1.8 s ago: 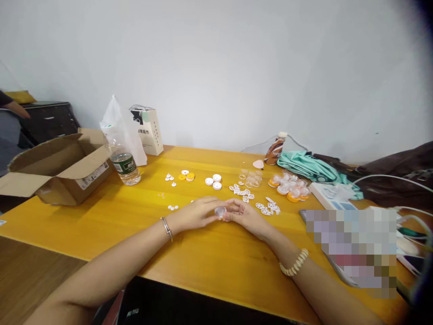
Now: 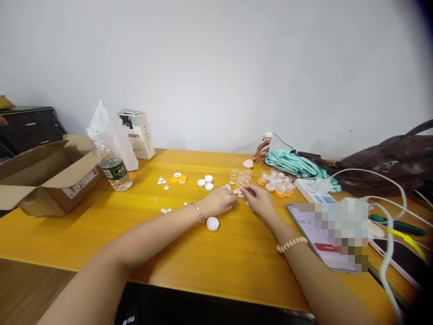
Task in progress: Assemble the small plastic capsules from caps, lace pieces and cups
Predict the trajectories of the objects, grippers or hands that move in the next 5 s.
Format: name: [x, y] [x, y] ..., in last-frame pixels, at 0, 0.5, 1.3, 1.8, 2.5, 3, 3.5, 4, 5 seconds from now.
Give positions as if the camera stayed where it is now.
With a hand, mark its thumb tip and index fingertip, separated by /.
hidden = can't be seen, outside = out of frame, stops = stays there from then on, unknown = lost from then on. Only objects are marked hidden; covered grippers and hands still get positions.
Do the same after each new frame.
white lace piece: [235, 198] [210, 190] [219, 200] [219, 202] [219, 202] [220, 203] [220, 205] [219, 202] [246, 182]
left hand: [232, 202]/[236, 204] [211, 195]/[213, 195] [217, 204]/[225, 197] [218, 206]/[227, 192] [218, 205]/[221, 202] [219, 206]/[222, 203] [222, 208]/[223, 205] [218, 204]/[220, 205] [230, 194]/[228, 196]
right hand: [241, 189]/[239, 190] [227, 195]/[225, 193] [221, 203]/[221, 198] [221, 203]/[224, 196] [222, 204]/[224, 196] [221, 203]/[225, 199] [222, 202]/[227, 198] [221, 202]/[221, 203] [248, 182]/[251, 184]

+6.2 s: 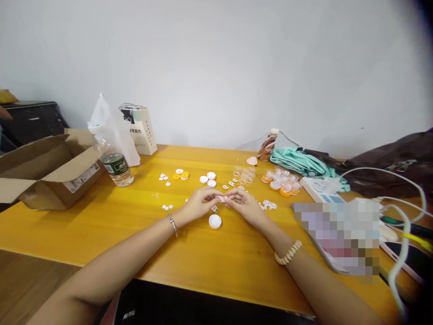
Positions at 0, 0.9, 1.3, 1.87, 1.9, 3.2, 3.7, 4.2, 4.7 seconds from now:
white lace piece: [225, 198] [222, 199] [223, 199] [224, 200] [224, 200] [224, 198] [214, 212] stops
left hand: [221, 199]/[226, 196] [223, 203]/[226, 199] [226, 200]/[225, 199] [227, 201]/[223, 200] [227, 201]/[223, 200] [223, 198]/[221, 197] [217, 214]/[220, 213] stops
right hand: [226, 200]/[226, 196] [225, 202]/[229, 198] [225, 200]/[229, 196] [225, 201]/[229, 199] [225, 201]/[229, 199] [224, 204]/[229, 197] [218, 231]/[219, 215] [215, 229]/[221, 219] [213, 226]/[220, 219]

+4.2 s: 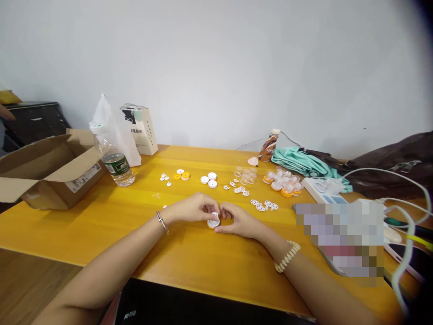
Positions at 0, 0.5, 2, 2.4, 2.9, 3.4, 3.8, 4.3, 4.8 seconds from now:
white and orange capsule base: [214, 222] [213, 220] [231, 194] [235, 193] [229, 194] [226, 201] [225, 203] [222, 204] [221, 204]
clear plastic cup: hidden hidden hidden hidden [213, 175] [217, 191] [218, 197] [216, 198] [221, 195]
white lace piece: [214, 216] [213, 214] [231, 192] [235, 192] [229, 192] hidden hidden hidden hidden
left hand: [217, 219]/[220, 217] [216, 217]/[219, 216] [226, 178]/[225, 182] [249, 180]/[247, 177] [213, 176]/[212, 167] [221, 198]/[221, 187] [223, 203]/[220, 197] [222, 200]/[217, 197] [218, 194]/[226, 188]
right hand: [216, 230]/[222, 220] [214, 226]/[221, 220] [231, 198]/[228, 189] [233, 199]/[232, 187] [227, 200]/[226, 189] [223, 207]/[221, 196] [221, 209]/[219, 199] [218, 209]/[217, 201] [222, 205]/[219, 205]

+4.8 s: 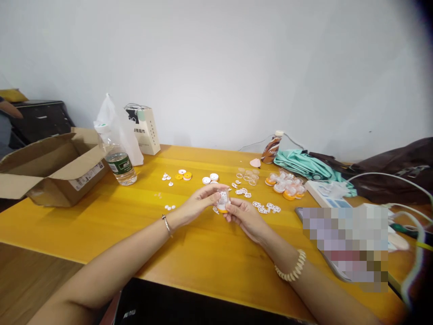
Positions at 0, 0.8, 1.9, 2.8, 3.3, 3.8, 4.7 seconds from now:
left hand: [220, 195]/[228, 189] [224, 197]/[224, 189] [223, 206]/[226, 188] [222, 199]/[226, 187] [221, 200]/[216, 191] [216, 194]/[218, 188] [218, 202]/[222, 197]
right hand: [224, 206]/[221, 207] [221, 208]/[218, 203] [223, 207]/[218, 200] [227, 203]/[220, 194] [222, 207]/[220, 192] [220, 207]/[220, 195] [227, 198]/[221, 206]

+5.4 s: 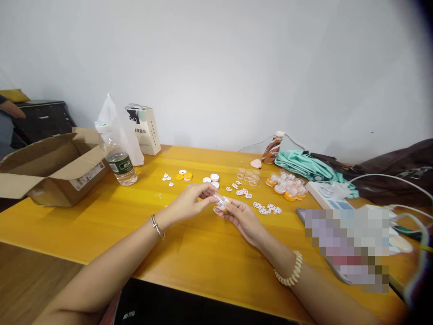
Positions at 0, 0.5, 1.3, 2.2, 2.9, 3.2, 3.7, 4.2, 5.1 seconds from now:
white and orange capsule base: [223, 203] [224, 202] [229, 207] [227, 204] [225, 203] [225, 204] [221, 203] [253, 186] [274, 186]
clear plastic cup: [218, 199] [219, 197] [221, 203] [220, 200] [217, 199] [217, 200] [216, 200] [251, 187] [272, 185]
left hand: [217, 199]/[220, 193] [219, 205]/[225, 188] [220, 208]/[228, 202] [221, 204]/[223, 196] [227, 208]/[226, 200] [226, 210]/[227, 201] [226, 211]/[225, 200] [227, 211]/[230, 192] [201, 181]/[205, 179]
right hand: [225, 203]/[218, 201] [228, 201]/[220, 201] [230, 197]/[224, 206] [229, 197]/[224, 204] [227, 207]/[226, 201] [229, 200]/[222, 204] [228, 204]/[222, 200] [249, 186]/[248, 184] [264, 185]/[270, 183]

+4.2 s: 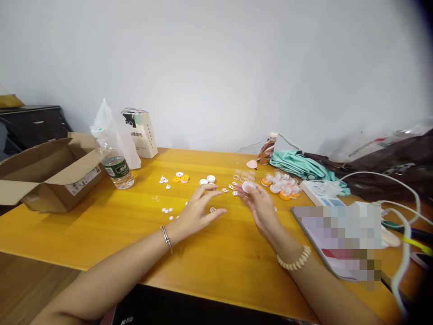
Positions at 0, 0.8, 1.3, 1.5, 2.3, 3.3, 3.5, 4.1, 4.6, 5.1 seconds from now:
white and orange capsule base: [248, 187] [269, 186] [271, 186] [271, 185] hidden hidden hidden hidden hidden hidden
clear plastic cup: [246, 188] [267, 185] [269, 187] [269, 186] hidden hidden hidden hidden hidden hidden
small white peg disc: [168, 186] [168, 186] [168, 186] [168, 186] [214, 211] [215, 226] stops
orange round cap: [176, 179] [176, 179] [176, 179] [176, 179] [176, 179] hidden hidden [218, 222] stops
left hand: [223, 212]/[225, 193] [197, 183]/[201, 181] [167, 172]/[168, 169] [165, 181]/[164, 177] [214, 227]/[213, 227] [177, 184]/[180, 185] [183, 186]/[187, 185] [214, 224]/[215, 229] [186, 186]/[189, 186] [156, 196]/[158, 195]
right hand: [244, 187]/[244, 185] [259, 185]/[266, 183] [265, 189]/[274, 182] [267, 189]/[275, 183] [262, 185]/[268, 187] [255, 185]/[259, 189] [255, 185]/[259, 189] [254, 185]/[257, 189] [252, 186]/[254, 190] [217, 239]/[216, 220]

